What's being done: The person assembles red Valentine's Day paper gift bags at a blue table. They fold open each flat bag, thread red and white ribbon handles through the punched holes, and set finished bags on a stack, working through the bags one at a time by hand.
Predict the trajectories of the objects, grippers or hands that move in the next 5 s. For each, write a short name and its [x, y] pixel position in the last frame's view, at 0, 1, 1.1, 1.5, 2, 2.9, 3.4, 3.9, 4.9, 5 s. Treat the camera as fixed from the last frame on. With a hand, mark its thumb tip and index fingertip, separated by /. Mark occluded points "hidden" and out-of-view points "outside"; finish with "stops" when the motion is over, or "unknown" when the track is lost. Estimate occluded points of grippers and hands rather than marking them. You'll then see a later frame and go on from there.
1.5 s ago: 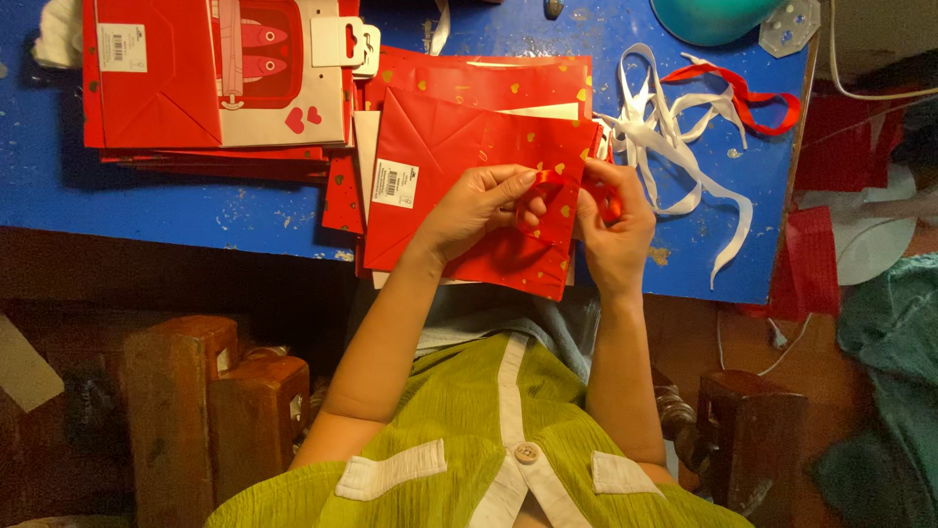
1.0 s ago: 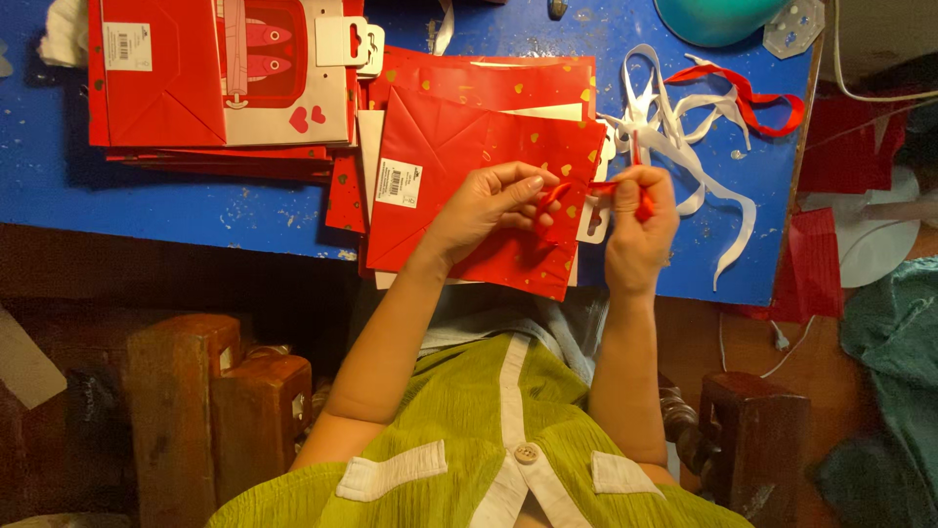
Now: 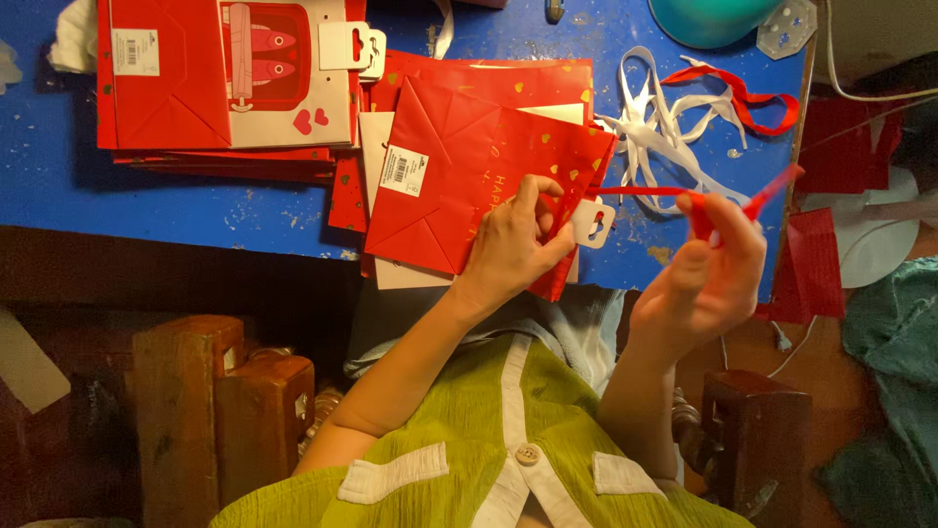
red Valentine's gift bag with gold hearts: [484, 183] [490, 174] [489, 172] [476, 174] [483, 185] [461, 162] [466, 159] [469, 149] [478, 154] [480, 153]
red ribbon: [674, 192] [567, 192] [563, 190] [569, 196] [577, 202] hidden hidden hidden hidden hidden
red ribbon: [742, 97] [742, 97] [742, 97] [742, 97] [742, 97] [742, 97] [742, 97] [754, 100] [655, 172] [654, 175]
left hand: [573, 227]/[552, 193] [547, 220]/[525, 226] [541, 214]/[518, 220] [522, 213]/[504, 212] [576, 321]/[568, 318] [538, 208]/[522, 188] [520, 202]/[512, 196] [508, 189]/[504, 194] [530, 210]/[535, 205] [528, 211]/[537, 200]
right hand: [702, 239]/[713, 205] [574, 218]/[555, 195] [578, 225]/[570, 185] [604, 226]/[647, 167] [595, 219]/[586, 202] [548, 266]/[551, 238] [517, 275]/[530, 241] [669, 89]/[672, 80] [547, 198]/[550, 191] [553, 200]/[555, 198]

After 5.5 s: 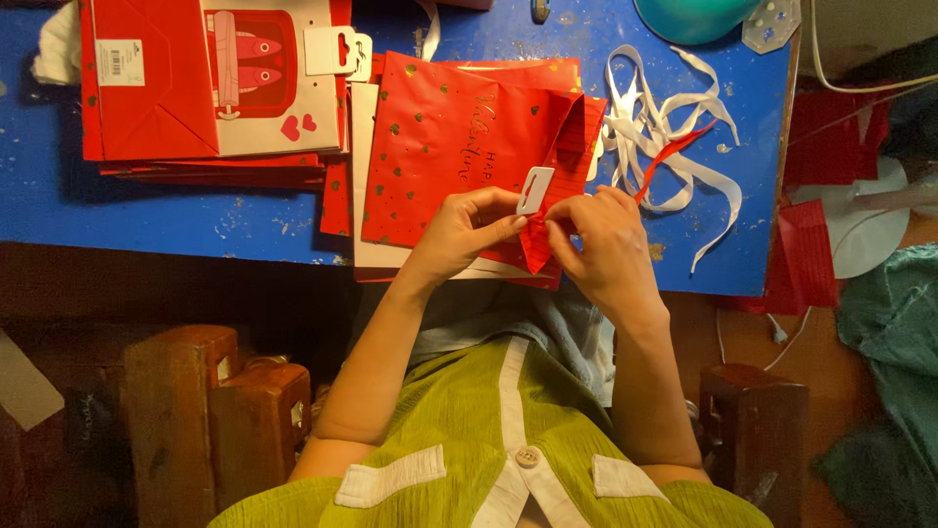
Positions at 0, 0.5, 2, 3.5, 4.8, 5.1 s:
red ribbon: [648, 176] [648, 175] [590, 209] [526, 195] [490, 180] [476, 172]
left hand: [520, 221]/[531, 206] [529, 233]/[535, 208] [524, 212]/[523, 177] [532, 209]/[530, 198] [497, 178]/[508, 173] [441, 146]/[449, 143]
right hand: [550, 225]/[554, 221] [555, 224]/[558, 218] [561, 206]/[567, 193] [557, 222]/[563, 210] [567, 202]/[576, 191] [577, 199]/[590, 189]

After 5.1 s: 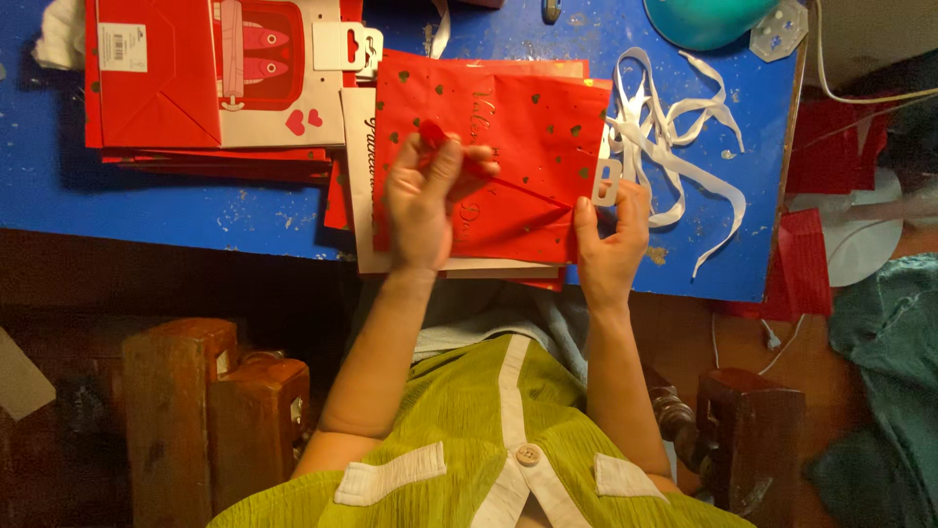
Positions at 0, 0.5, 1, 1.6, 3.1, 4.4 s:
red ribbon: [484, 172] [506, 200] [536, 176] [536, 173] [543, 164] [514, 146]
left hand: [447, 145]/[455, 142] [494, 173]/[509, 177] [531, 175]/[542, 181] [528, 173]/[539, 180] [546, 152]/[549, 171] [493, 127]/[508, 141]
right hand: [581, 201]/[594, 192] [585, 205]/[599, 188] [581, 206]/[595, 183] [579, 206]/[590, 183] [616, 146]/[600, 130] [600, 132]/[602, 131]

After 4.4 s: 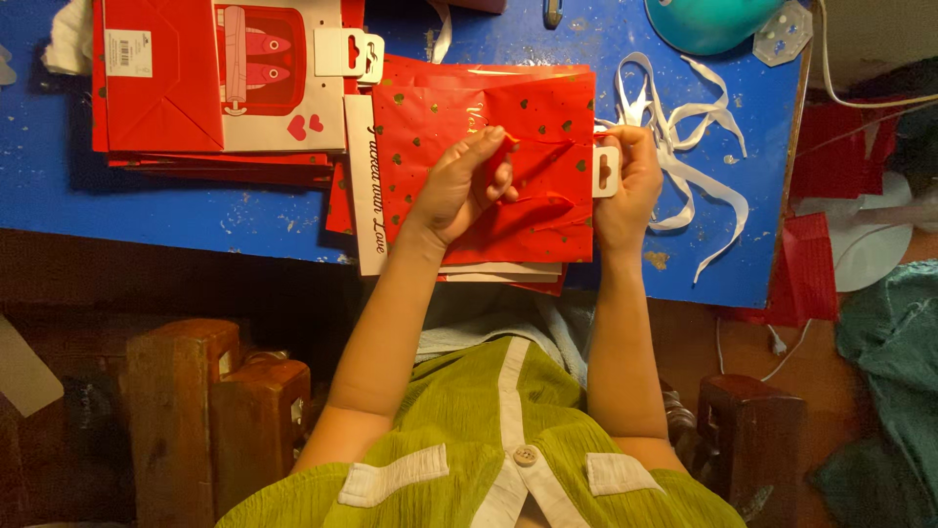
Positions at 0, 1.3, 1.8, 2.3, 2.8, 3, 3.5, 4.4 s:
red ribbon: [516, 150] [548, 169] [550, 171] [550, 175] [583, 156] [604, 155] [661, 165] [564, 164]
left hand: [495, 131]/[509, 145] [527, 173]/[544, 157] [528, 173]/[541, 154] [528, 172]/[538, 158] [535, 172]/[545, 164] [538, 173]/[548, 166] [607, 222]/[569, 141] [524, 220]/[521, 168]
right hand: [602, 136]/[604, 134] [600, 163]/[627, 124] [597, 156]/[603, 147] [585, 163]/[600, 153] [649, 160]/[647, 158] [669, 159]/[666, 158] [750, 182]/[754, 167] [550, 229]/[533, 226]

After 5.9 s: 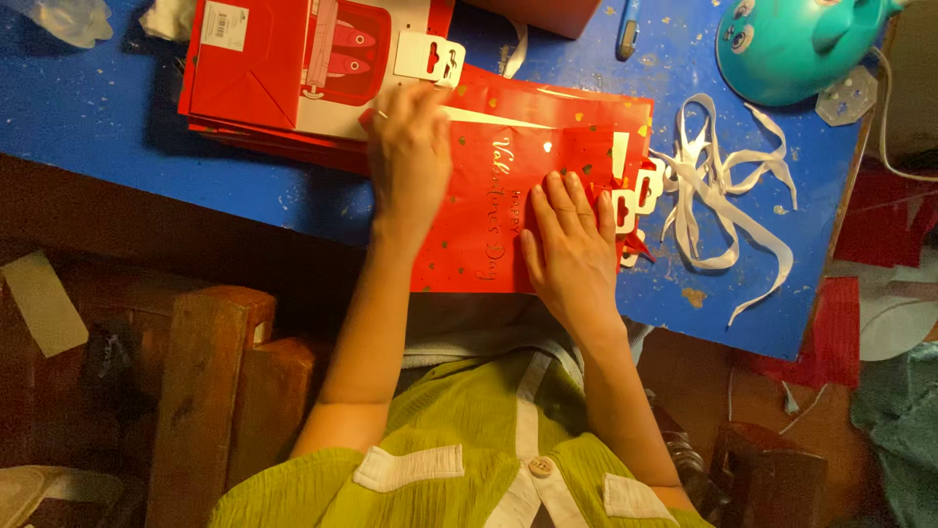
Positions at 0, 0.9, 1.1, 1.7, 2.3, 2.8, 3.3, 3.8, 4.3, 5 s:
red Valentine's gift bag with gold hearts: [506, 208] [526, 254] [460, 270] stops
red and white gift bag with fish tin print: [303, 59] [477, 138] [506, 173] [508, 177] stops
white ribbon: [725, 208] [725, 208] [725, 208] [753, 224] [693, 247] [698, 251] [688, 250] [627, 249] [621, 250] [581, 220]
left hand: [450, 119]/[446, 89] [526, 179]/[532, 152] [569, 212]/[568, 173] [563, 223]/[569, 197] [563, 218]/[574, 196] [566, 225]/[578, 191] [565, 230]/[579, 204] [536, 191]/[538, 186] [563, 213]/[557, 191] [562, 220]/[564, 184]
right hand: [528, 230]/[538, 187] [520, 244]/[516, 221] [594, 255]/[583, 248] [667, 163]/[673, 161] [585, 232]/[589, 232] [586, 231]/[596, 230] [592, 234]/[602, 228] [590, 243]/[600, 221] stops

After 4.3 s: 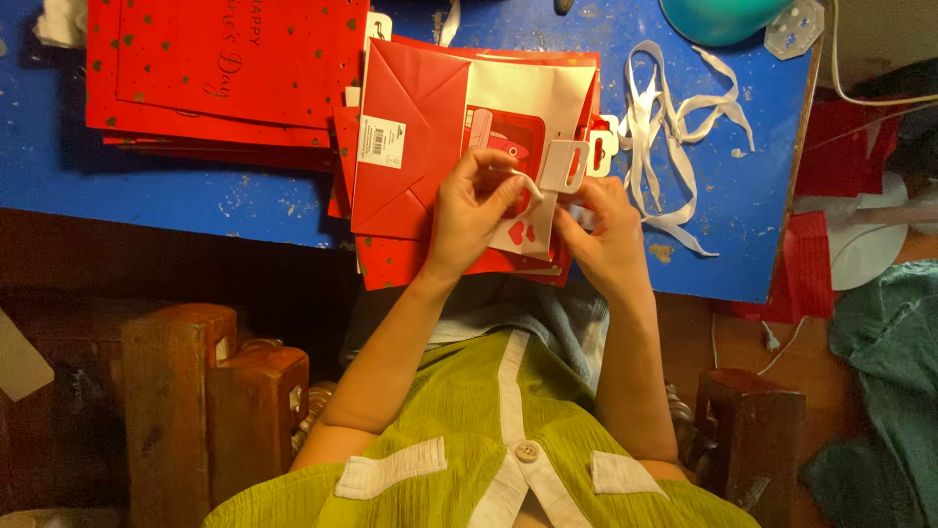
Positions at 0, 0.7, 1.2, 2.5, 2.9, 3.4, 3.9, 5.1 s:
white ribbon: [577, 214] [531, 190] [508, 173] [493, 170] [495, 185] [492, 163] [491, 161] [473, 160]
left hand: [525, 182]/[516, 160] [524, 190]/[522, 152] [515, 183]/[522, 168] [490, 161]/[503, 176] [540, 194]/[520, 186] [507, 176]/[500, 145] [521, 181]/[522, 174] [473, 156]/[481, 149]
right hand: [557, 212]/[560, 181] [557, 213]/[556, 181] [552, 213]/[553, 183] [554, 210]/[556, 187] [555, 204]/[558, 184] [554, 209]/[558, 188] [581, 190]/[565, 191] [550, 208]/[557, 198]

